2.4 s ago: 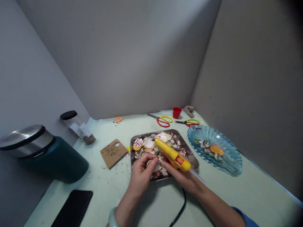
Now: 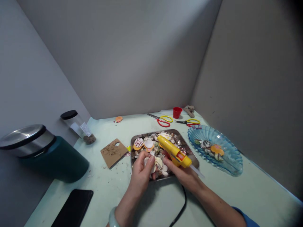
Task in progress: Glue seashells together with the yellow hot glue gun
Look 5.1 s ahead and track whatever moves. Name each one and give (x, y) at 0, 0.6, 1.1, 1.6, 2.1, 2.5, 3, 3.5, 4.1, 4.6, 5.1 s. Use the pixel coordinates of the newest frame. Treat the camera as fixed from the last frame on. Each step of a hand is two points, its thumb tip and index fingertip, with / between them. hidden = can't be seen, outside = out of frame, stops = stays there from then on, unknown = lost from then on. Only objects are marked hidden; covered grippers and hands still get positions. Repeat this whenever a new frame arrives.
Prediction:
right hand: (164, 158)/(162, 154) (163, 159)/(162, 157) (164, 160)/(162, 158) (163, 159)/(163, 158) (163, 159)/(163, 158) (163, 160)/(163, 159) (163, 160)/(162, 158) (162, 160)/(161, 159) (162, 160)/(161, 160) stops

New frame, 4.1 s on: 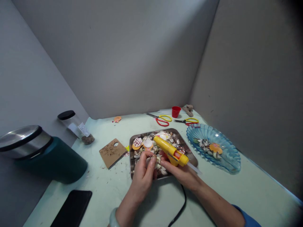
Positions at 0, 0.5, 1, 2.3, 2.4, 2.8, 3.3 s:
yellow hot glue gun: (171, 152) (170, 153) (170, 153) (174, 151) (175, 152) (171, 158) (167, 158)
round white seashell: (150, 160) (150, 161) (149, 161) (147, 157) (145, 156) (141, 155) (141, 154)
left hand: (155, 157)/(155, 160) (155, 157)/(155, 160) (155, 156)/(155, 160) (154, 153)/(150, 152) (152, 153)/(148, 152) (148, 150)/(143, 153) (148, 151)/(143, 153)
right hand: (161, 160)/(160, 159) (160, 161)/(160, 160) (161, 162)/(160, 161) (163, 158)/(161, 153) (164, 158)/(161, 154) (165, 167)/(161, 164) (163, 167)/(159, 166)

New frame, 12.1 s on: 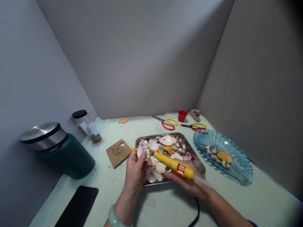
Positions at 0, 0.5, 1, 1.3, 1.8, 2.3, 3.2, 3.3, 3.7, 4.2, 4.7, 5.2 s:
yellow hot glue gun: (173, 165) (172, 165) (175, 160) (177, 157) (173, 155) (176, 152) stops
round white seashell: (142, 153) (143, 154) (149, 156) (151, 158) (153, 160) stops
left hand: (148, 150)/(145, 150) (149, 151)/(146, 151) (156, 154)/(152, 156) (158, 155)/(153, 157) (160, 156)/(155, 156) (162, 157)/(157, 158) (160, 158)/(155, 159) (160, 158)/(156, 159) (161, 158)/(158, 158) (162, 158)/(157, 160) (162, 158)/(156, 160) (160, 156)/(157, 158)

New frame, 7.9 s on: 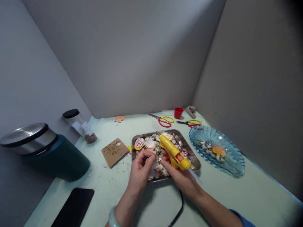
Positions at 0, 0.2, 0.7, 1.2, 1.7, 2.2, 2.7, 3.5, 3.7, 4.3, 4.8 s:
yellow hot glue gun: (175, 153) (175, 153) (176, 152) (175, 152) (176, 152) (175, 152) (172, 153) (176, 151) (176, 151) (160, 157) (158, 165)
round white seashell: (153, 163) (153, 163) (152, 162) (153, 163) (153, 163) (153, 162) (153, 162) (153, 158) (153, 157) (142, 157) (148, 158)
left hand: (156, 155)/(154, 158) (156, 155)/(154, 158) (160, 157)/(156, 153) (159, 156)/(154, 158) (161, 157)/(155, 158) (159, 155)/(157, 158) (159, 156)/(155, 161) (158, 157)/(157, 155) (157, 156)/(157, 155) (144, 152)/(143, 153) (148, 152)/(150, 152)
right hand: (161, 159)/(162, 154) (161, 159)/(161, 155) (162, 157)/(162, 153) (161, 158)/(162, 154) (162, 157)/(161, 153) (161, 157)/(161, 153) (160, 160)/(160, 156) (162, 156)/(163, 152) (162, 157)/(163, 152) (164, 163)/(160, 156) (157, 154)/(156, 151)

